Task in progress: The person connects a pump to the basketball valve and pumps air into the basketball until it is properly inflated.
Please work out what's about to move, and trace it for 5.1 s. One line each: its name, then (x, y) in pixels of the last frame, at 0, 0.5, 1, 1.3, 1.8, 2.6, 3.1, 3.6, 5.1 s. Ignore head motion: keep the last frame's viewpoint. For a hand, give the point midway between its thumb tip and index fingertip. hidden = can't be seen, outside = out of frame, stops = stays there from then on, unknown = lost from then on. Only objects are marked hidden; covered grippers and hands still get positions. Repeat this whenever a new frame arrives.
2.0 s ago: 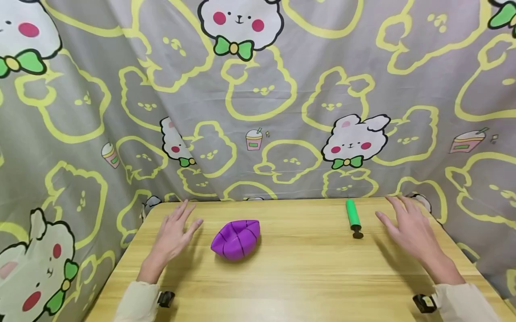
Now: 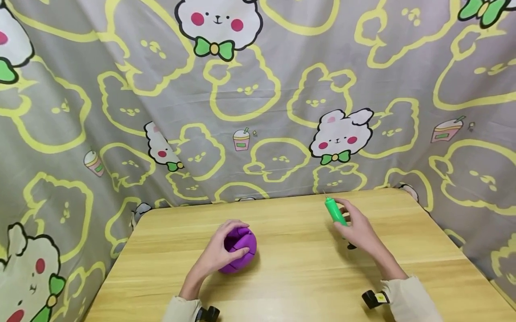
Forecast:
purple mini basketball: (236, 250) (237, 258) (238, 260) (239, 259) stops
green hand pump with black plunger: (338, 216) (327, 228) (309, 250) (300, 258) (296, 251) (294, 249) (294, 250) (292, 249) (282, 248)
left hand: (248, 240) (250, 249) (250, 258) stops
right hand: (336, 211) (320, 224) (298, 246) (290, 257) (287, 255) (285, 254) (284, 252) (280, 252) (268, 252)

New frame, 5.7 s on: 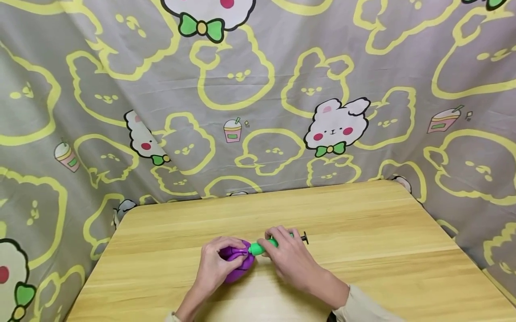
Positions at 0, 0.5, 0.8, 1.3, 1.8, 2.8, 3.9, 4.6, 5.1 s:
purple mini basketball: (235, 260) (227, 251) (219, 240) (217, 241) (218, 242) (214, 233) (216, 239) (211, 236) (211, 236)
green hand pump with black plunger: (273, 245) (270, 239) (264, 239) (266, 249) (268, 260) (254, 235) (261, 243) (250, 237) (251, 235)
left hand: (245, 254) (240, 244) (234, 236) (276, 253) (282, 268) (268, 238) (276, 246) (264, 238) (266, 236)
right hand: (259, 250) (279, 243) (280, 244) (284, 259) (291, 275) (318, 250) (285, 251) (302, 246) (315, 245)

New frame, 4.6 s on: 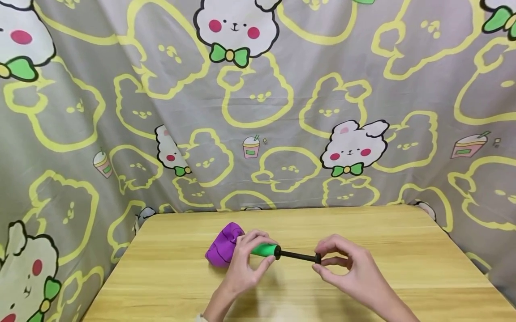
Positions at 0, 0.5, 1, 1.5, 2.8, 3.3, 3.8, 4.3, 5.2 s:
green hand pump with black plunger: (264, 250) (265, 247) (269, 253) (272, 254) (263, 249) (268, 253) (273, 258) (268, 256) (255, 245)
left hand: (277, 251) (279, 249) (283, 254) (285, 259) (277, 251) (283, 256) (289, 261) (282, 261) (269, 248)
right hand: (315, 262) (329, 262) (305, 264) (294, 264) (328, 263) (313, 266) (298, 267) (292, 270) (318, 260)

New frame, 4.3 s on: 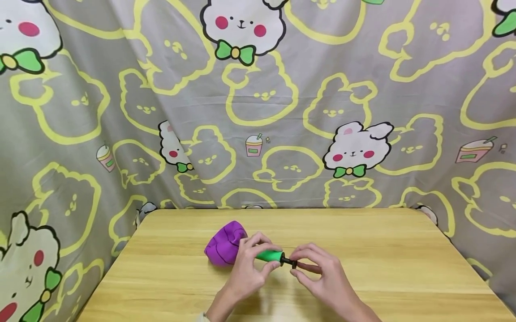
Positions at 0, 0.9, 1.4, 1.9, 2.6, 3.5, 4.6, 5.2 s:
green hand pump with black plunger: (268, 255) (255, 244) (260, 246) (269, 252) (269, 252) (261, 244) (268, 251) (271, 257)
left hand: (282, 260) (269, 247) (273, 248) (283, 257) (284, 256) (275, 247) (283, 256) (285, 261)
right hand: (292, 269) (318, 260) (319, 257) (302, 261) (293, 262) (323, 257) (300, 262) (295, 268)

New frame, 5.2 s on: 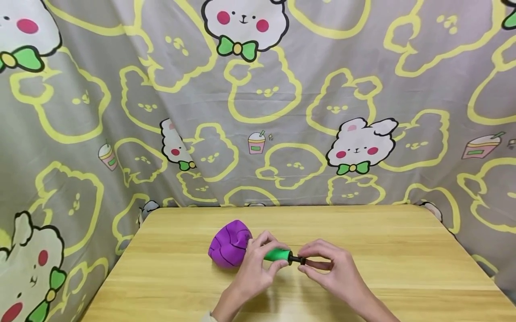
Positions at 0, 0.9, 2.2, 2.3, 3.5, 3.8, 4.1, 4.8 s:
green hand pump with black plunger: (276, 255) (261, 245) (276, 256) (276, 255) (263, 245) (267, 248) (275, 254) (280, 256)
left hand: (290, 259) (274, 247) (290, 261) (291, 260) (277, 249) (280, 252) (287, 258) (294, 261)
right hand: (300, 266) (326, 259) (298, 264) (298, 264) (326, 255) (317, 259) (309, 262) (301, 264)

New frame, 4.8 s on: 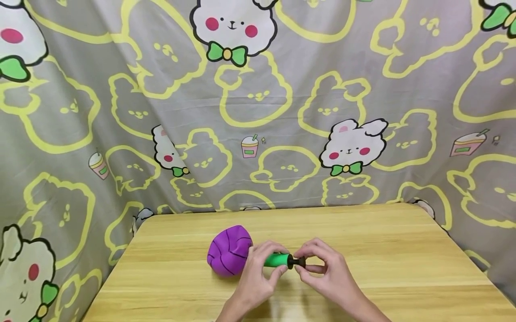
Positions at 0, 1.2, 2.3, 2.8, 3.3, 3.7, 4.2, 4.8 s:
purple mini basketball: (230, 250) (221, 250) stops
green hand pump with black plunger: (276, 259) (259, 248) (272, 258) (263, 253) (256, 248) (261, 253) (271, 259) (268, 257)
left hand: (290, 263) (273, 249) (284, 263) (275, 256) (269, 251) (275, 255) (284, 265) (282, 261)
right hand: (296, 266) (322, 252) (296, 268) (311, 266) (322, 260) (313, 260) (300, 267) (302, 265)

